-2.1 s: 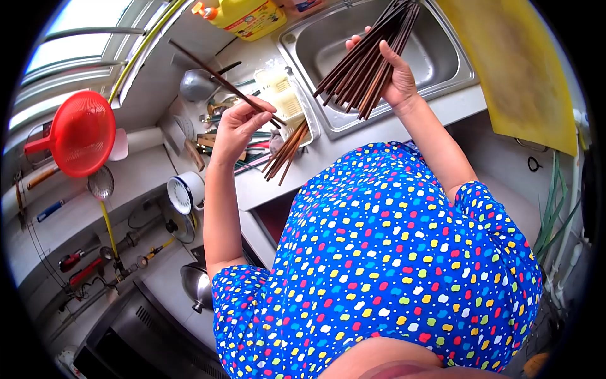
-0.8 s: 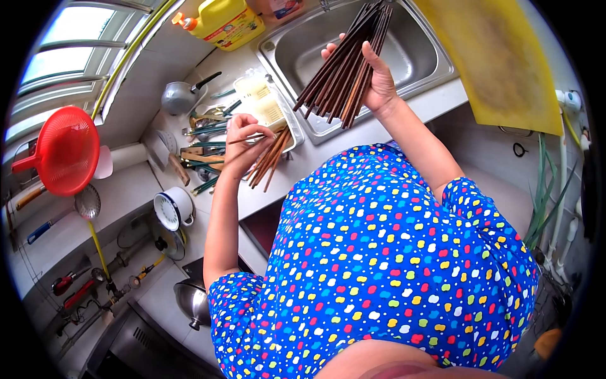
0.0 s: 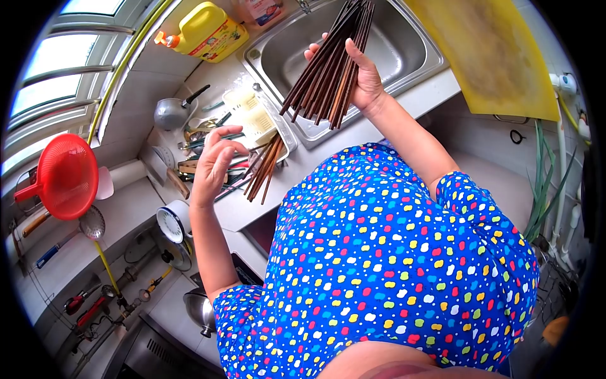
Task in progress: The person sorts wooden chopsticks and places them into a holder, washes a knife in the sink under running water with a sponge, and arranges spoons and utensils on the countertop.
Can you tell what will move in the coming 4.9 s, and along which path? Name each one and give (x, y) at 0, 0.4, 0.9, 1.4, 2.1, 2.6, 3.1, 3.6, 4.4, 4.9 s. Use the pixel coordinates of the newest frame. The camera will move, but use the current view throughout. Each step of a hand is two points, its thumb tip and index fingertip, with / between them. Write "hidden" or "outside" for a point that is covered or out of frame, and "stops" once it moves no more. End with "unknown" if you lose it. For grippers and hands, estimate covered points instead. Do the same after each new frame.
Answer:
bundle of dark wooden chopsticks: (331, 66) (329, 63) (326, 60) (324, 65) (333, 60) (329, 61) (333, 55) (332, 60) (332, 75) (324, 82)
pair of brown wooden chopsticks: hidden hidden hidden (319, 58) (256, 71) (298, 40) (374, 102) (353, 93) (278, 10) (299, 8)
left hand: (230, 149)/(241, 155) (300, 142)/(305, 120) (310, 133)/(319, 115) (291, 114)/(291, 95) (263, 86)/(266, 103) (309, 104)/(286, 100) (316, 115)/(302, 116) (336, 107)/(312, 107) (291, 44)/(289, 47) (320, 53)/(304, 51)
right hand: (351, 40)/(327, 38) (346, 36)/(316, 34) (339, 37)/(308, 39) (323, 50)/(304, 42) (326, 55)/(320, 40) (319, 66)/(309, 41) (333, 59)/(313, 40) (332, 66)/(309, 40) (335, 79)/(306, 55) (327, 87)/(304, 82)

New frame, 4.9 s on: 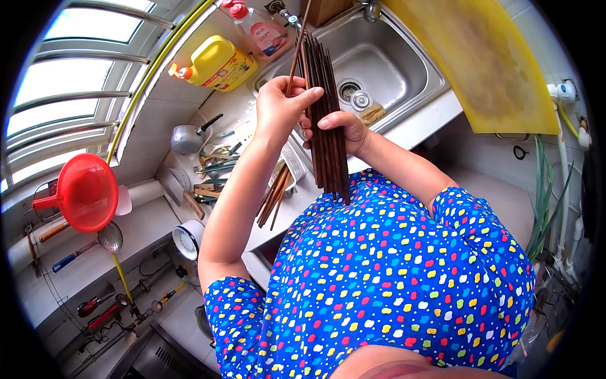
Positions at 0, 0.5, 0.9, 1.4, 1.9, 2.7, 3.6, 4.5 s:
bundle of dark wooden chopsticks: (324, 116) (321, 116) (333, 103) (335, 103) (321, 115) (316, 137) (337, 106) (340, 99)
pair of brown wooden chopsticks: (298, 45) (288, 71) (245, 136) (240, 133) (283, 110) (286, 153) (242, 196) (256, 175)
left hand: (319, 88)/(306, 86) (296, 80)/(300, 87) (239, 127)/(256, 129) (279, 154)/(291, 161) (302, 131)/(298, 135) (266, 124)/(278, 109) (225, 205)/(216, 210) (257, 186)/(256, 185)
right hand: (326, 121)/(306, 116) (319, 119)/(293, 109) (335, 99)/(312, 78) (337, 99)/(315, 78) (320, 108)/(296, 91) (312, 134)/(289, 126) (334, 94)/(316, 80) (334, 95)/(322, 78)

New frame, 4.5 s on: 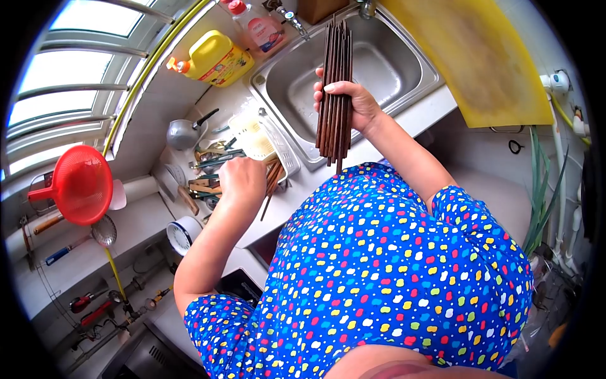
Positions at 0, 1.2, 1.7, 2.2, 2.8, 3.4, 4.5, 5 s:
bundle of dark wooden chopsticks: (336, 93) (313, 91) (308, 113) (317, 118) (326, 119) (321, 114) (323, 123) (325, 122)
pair of brown wooden chopsticks: (250, 167) (237, 177) stops
pair of brown wooden chopsticks: hidden hidden hidden hidden hidden hidden (337, 80) (363, 40)
left hand: (252, 179)/(250, 179) (305, 112)/(302, 86) (305, 126)/(321, 114) (319, 130)/(329, 118) (324, 143)/(339, 125) (318, 144)/(339, 120) (325, 150)/(347, 119) (325, 150)/(346, 121)
right hand: (330, 88)/(319, 72) (320, 89)/(309, 85) (314, 114)/(304, 111) (321, 114)/(323, 95) (330, 112)/(352, 77) (334, 107)/(341, 81) (317, 46)/(312, 54) outside

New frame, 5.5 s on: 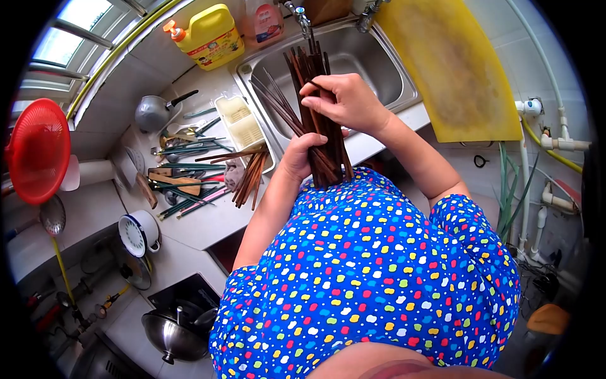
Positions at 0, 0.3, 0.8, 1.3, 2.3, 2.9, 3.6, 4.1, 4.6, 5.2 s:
bundle of dark wooden chopsticks: (317, 118) (320, 118) (320, 117) (319, 118) (316, 105) (326, 113) (331, 113) stops
pair of brown wooden chopsticks: (338, 128) (335, 123) (351, 114) (359, 104) (237, 158) hidden hidden hidden hidden hidden
left hand: (323, 138)/(337, 121) (326, 142)/(336, 122) (328, 139)/(340, 117) (329, 140)/(338, 127) (320, 125)/(327, 109) (338, 137)/(337, 107) (333, 148)/(355, 121) stops
right hand: (307, 101)/(308, 92) (306, 97)/(318, 84) (322, 80)/(325, 82) (353, 53)/(347, 71) (253, 159)/(247, 139) (324, 90)/(326, 67) (334, 59)/(353, 29) (334, 58)/(326, 30) (319, 63)/(328, 49) (321, 69)/(329, 56)

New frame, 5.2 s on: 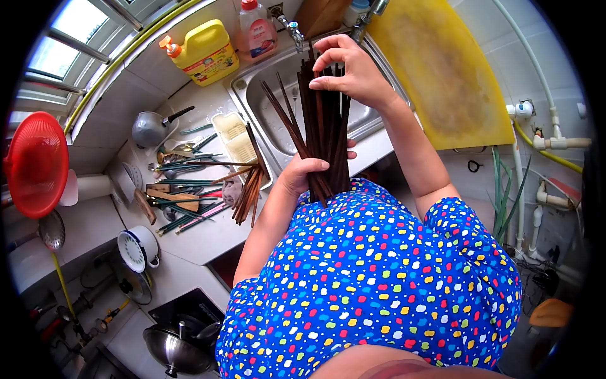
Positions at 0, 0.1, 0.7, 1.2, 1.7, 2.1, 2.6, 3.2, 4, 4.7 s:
bundle of dark wooden chopsticks: (325, 128) (323, 128) (323, 131) (320, 132) (315, 146) (320, 118) (325, 129) stops
pair of brown wooden chopsticks: hidden hidden (316, 116) (345, 65) (251, 161) (249, 188) hidden hidden hidden hidden
pair of brown wooden chopsticks: hidden hidden hidden hidden hidden hidden hidden (317, 68) (378, 35) (323, 66)
left hand: (326, 166)/(345, 134) (325, 164)/(343, 133) (325, 164)/(341, 134) (325, 165)/(341, 137) (323, 165)/(339, 138) (318, 161)/(333, 140) (326, 170)/(348, 134) (326, 170)/(347, 133) (328, 169)/(350, 141) (326, 169)/(347, 143)
right hand: (313, 87)/(321, 73) (314, 87)/(322, 73) (316, 88)/(313, 88) outside (267, 113)/(264, 110) (266, 193)/(255, 184) (323, 63)/(322, 47) (322, 63)/(323, 55) (314, 43)/(311, 35) (322, 46)/(321, 43)

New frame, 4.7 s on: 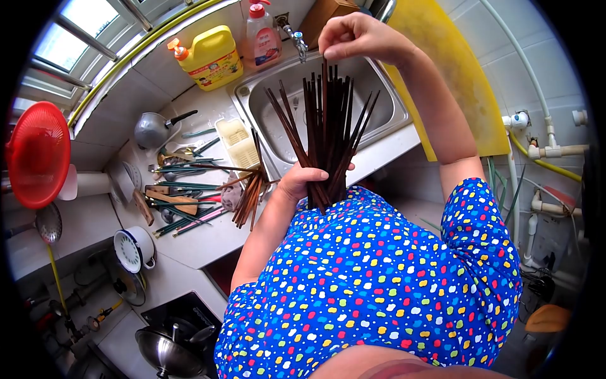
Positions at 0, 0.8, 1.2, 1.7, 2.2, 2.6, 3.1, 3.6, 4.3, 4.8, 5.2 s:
bundle of dark wooden chopsticks: (327, 137) (324, 138) (313, 156) (320, 133) (317, 129) (317, 139) (340, 121) (331, 149) (324, 168) (325, 160) (313, 155)
pair of brown wooden chopsticks: (325, 76) (325, 47) (252, 152) (244, 183) (250, 182) (231, 173) stops
left hand: (324, 177)/(345, 151) (326, 171)/(343, 145) (323, 168)/(336, 151) (319, 169)/(332, 152) (317, 171)/(329, 153) (322, 175)/(337, 143) (345, 164)/(334, 133) (334, 158)/(332, 145) (334, 169)/(328, 155) (335, 170)/(328, 155) (331, 166)/(327, 158)

